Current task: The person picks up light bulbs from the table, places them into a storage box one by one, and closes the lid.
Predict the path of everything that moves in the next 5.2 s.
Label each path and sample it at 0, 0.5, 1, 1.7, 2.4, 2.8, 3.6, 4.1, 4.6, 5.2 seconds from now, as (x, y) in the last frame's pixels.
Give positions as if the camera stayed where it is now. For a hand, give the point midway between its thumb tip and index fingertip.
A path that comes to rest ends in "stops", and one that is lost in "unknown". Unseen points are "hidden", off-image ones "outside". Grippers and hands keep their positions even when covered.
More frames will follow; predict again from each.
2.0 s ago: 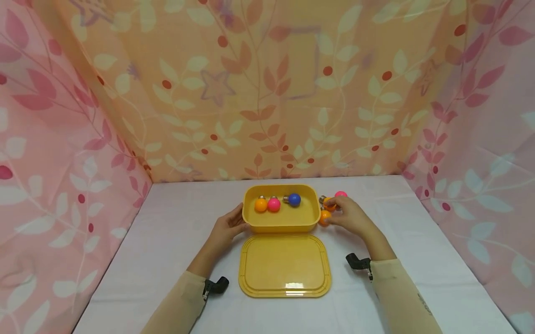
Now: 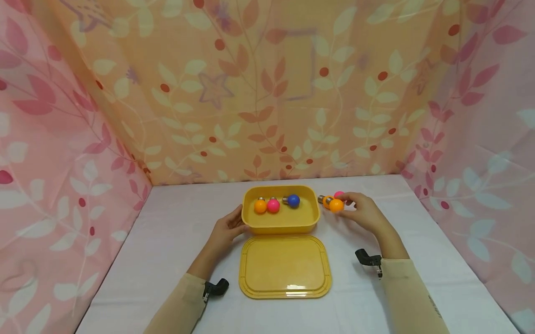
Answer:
orange light bulb: (336, 206) (335, 200) (321, 189) (291, 185) (267, 197) (261, 206) (262, 218) (271, 222) stops
right hand: (337, 206) (336, 201) (321, 189) (289, 185) (265, 197) (260, 206) (257, 214) (260, 206) (264, 202) (273, 208)

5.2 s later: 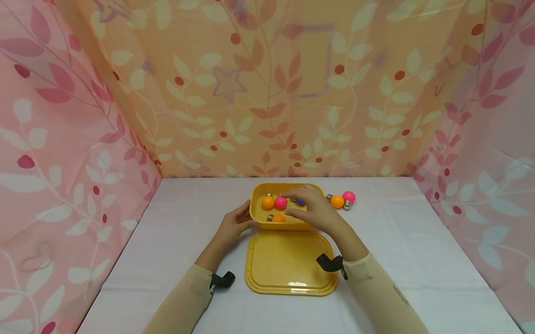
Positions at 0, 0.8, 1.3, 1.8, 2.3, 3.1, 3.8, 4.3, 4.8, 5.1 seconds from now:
orange light bulb: (337, 201) (337, 201) (337, 201) (337, 201) (337, 201) (337, 200) (335, 201) (335, 200) (339, 195) (339, 191)
right hand: (282, 205) (302, 197) (325, 186) (335, 183) (338, 188) (336, 199) (336, 201) (336, 200) (340, 195) (341, 190)

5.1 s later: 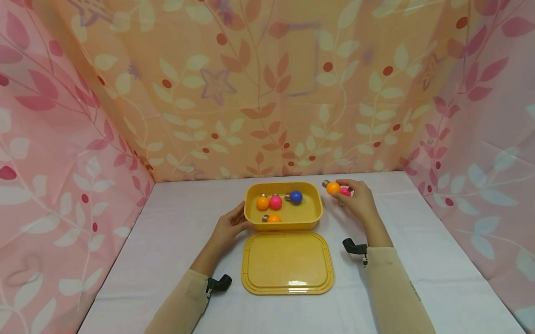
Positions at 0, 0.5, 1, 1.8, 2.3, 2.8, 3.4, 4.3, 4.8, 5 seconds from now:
orange light bulb: (333, 188) (326, 186) (312, 186) (289, 194) (282, 203) (281, 208) (293, 218) stops
right hand: (335, 188) (327, 186) (313, 185) (288, 194) (281, 202) (279, 209) (282, 197) (297, 193) (320, 183) (329, 180)

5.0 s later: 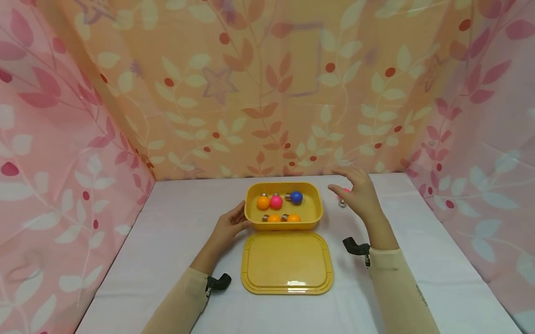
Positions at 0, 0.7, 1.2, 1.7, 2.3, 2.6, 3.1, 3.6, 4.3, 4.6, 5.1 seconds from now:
pink light bulb: (345, 193) (345, 193) (345, 195) (345, 195) (344, 196) (343, 193) (341, 185) (332, 182) (308, 179) (298, 184) (294, 191)
right hand: (330, 180) (346, 187) (345, 194) (344, 197) (343, 198) (342, 196) (340, 187) (330, 185) (306, 184) (294, 186) (294, 194)

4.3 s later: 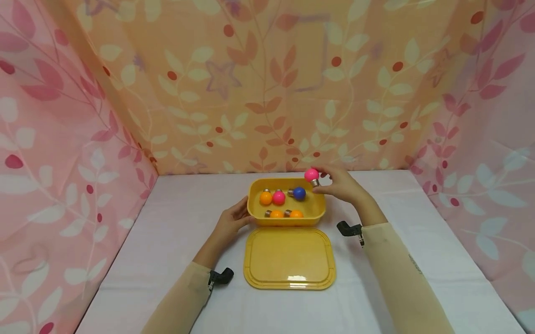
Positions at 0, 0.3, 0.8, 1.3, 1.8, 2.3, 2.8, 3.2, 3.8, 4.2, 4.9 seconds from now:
pink light bulb: (312, 175) (301, 180) (297, 187) (294, 194) (297, 202) stops
left hand: (250, 207) (250, 207) (250, 207) (250, 207) (250, 207) (250, 207) (250, 208) (250, 207) (250, 208) (247, 218) (245, 248)
right hand: (309, 180) (297, 183) (297, 191) (295, 197) (292, 197) (297, 191) (311, 195) (321, 202) (328, 215) (330, 225) (334, 243)

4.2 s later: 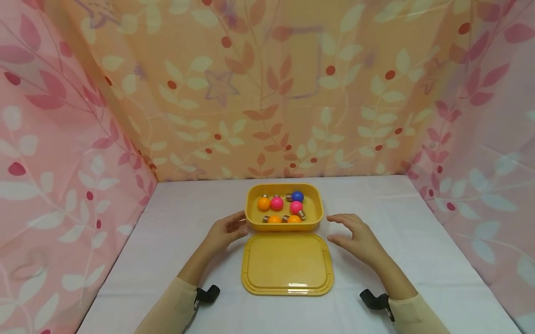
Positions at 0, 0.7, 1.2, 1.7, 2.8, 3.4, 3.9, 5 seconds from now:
yellow plastic box lid: (288, 263) (288, 263) (288, 263) (287, 263) (288, 261) (288, 251) stops
left hand: (245, 222) (243, 253) (241, 259) (243, 262) (241, 260) (240, 250) stops
right hand: (327, 229) (330, 247) (332, 256) (330, 261) (331, 258) (333, 250) (336, 248) (336, 246)

